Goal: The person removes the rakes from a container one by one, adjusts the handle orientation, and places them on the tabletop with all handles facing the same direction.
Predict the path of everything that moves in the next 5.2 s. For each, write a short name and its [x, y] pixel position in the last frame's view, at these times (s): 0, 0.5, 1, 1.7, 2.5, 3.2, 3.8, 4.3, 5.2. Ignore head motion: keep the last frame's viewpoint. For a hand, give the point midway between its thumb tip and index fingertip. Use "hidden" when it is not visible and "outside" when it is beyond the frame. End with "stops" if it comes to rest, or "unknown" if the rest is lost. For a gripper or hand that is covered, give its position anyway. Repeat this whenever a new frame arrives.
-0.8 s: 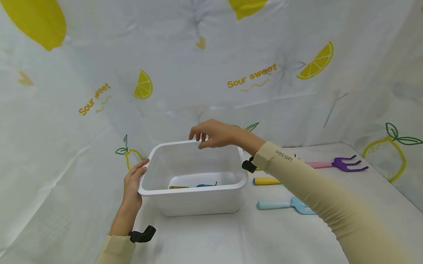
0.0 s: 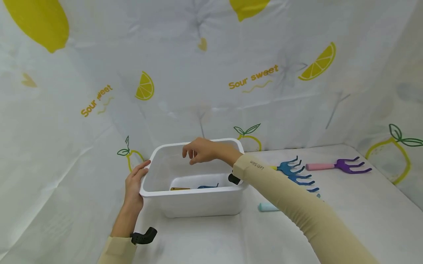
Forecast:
blue rake with wooden handle: [196, 188] [196, 188] [196, 188] [196, 188] [196, 188] [196, 188] [198, 187] [198, 187] [208, 186]
right hand: [192, 162] [190, 160] [189, 167] [193, 169] [192, 175] [193, 188] [193, 194] [191, 192] [199, 196]

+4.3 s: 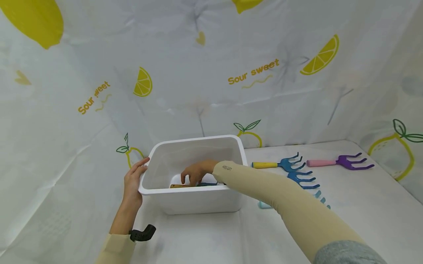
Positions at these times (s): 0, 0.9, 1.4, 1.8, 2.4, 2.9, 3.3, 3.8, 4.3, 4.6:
blue rake with wooden handle: [198, 185] [208, 183] [205, 183] [200, 183] [198, 178] [198, 176] [197, 173] [196, 166] [197, 158] [202, 152]
right hand: [191, 189] [199, 193] [197, 192] [190, 189] [187, 180] [184, 176] [185, 173] [184, 164] [182, 158] [186, 151]

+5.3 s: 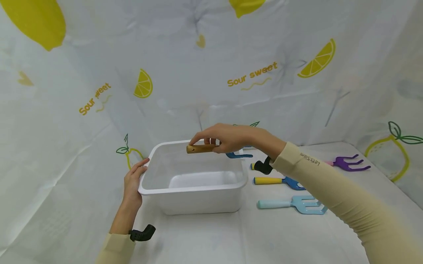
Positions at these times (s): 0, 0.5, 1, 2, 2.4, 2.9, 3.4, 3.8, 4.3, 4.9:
blue rake with wooden handle: [221, 150] [251, 147] [274, 151] [315, 163] [340, 170] [351, 184] [342, 179] [339, 179] [337, 182] [337, 182]
right hand: [206, 148] [236, 146] [261, 150] [304, 158] [325, 166] [337, 181] [331, 184] [328, 183] [330, 174] [317, 150]

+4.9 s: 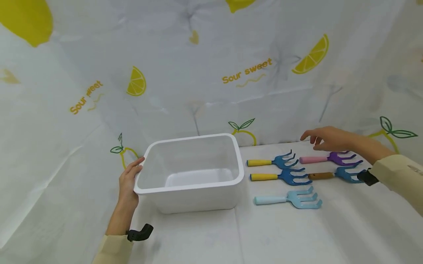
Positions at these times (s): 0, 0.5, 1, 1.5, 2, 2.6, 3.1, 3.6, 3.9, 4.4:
right hand: [312, 146] [284, 141] [254, 138] [232, 141] [213, 146] [200, 150] [191, 155] [187, 165] [186, 165] [183, 168]

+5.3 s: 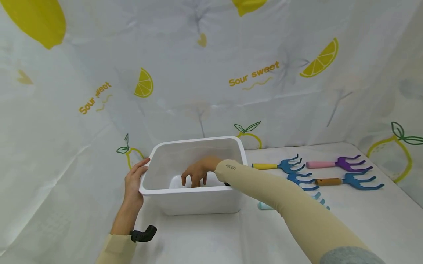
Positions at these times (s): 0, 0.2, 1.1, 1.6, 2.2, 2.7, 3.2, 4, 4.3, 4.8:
green rake with wooden handle: hidden hidden hidden hidden [202, 184] [194, 181] [192, 176] [197, 158] [203, 150] [222, 142]
right hand: [192, 189] [193, 194] [196, 203] [194, 204] [186, 191] [186, 183] [184, 176] [190, 157] [196, 149] [214, 141]

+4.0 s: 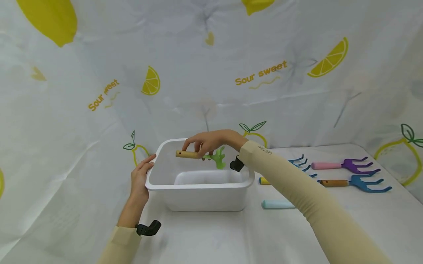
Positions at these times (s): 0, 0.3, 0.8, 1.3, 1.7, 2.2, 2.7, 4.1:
green rake with wooden handle: [202, 156] [209, 149] [227, 141] [251, 147] [276, 153] [302, 162] [328, 180] [371, 205]
right hand: [195, 155] [202, 147] [220, 139] [243, 145] [267, 150] [292, 160] [316, 176] [361, 204]

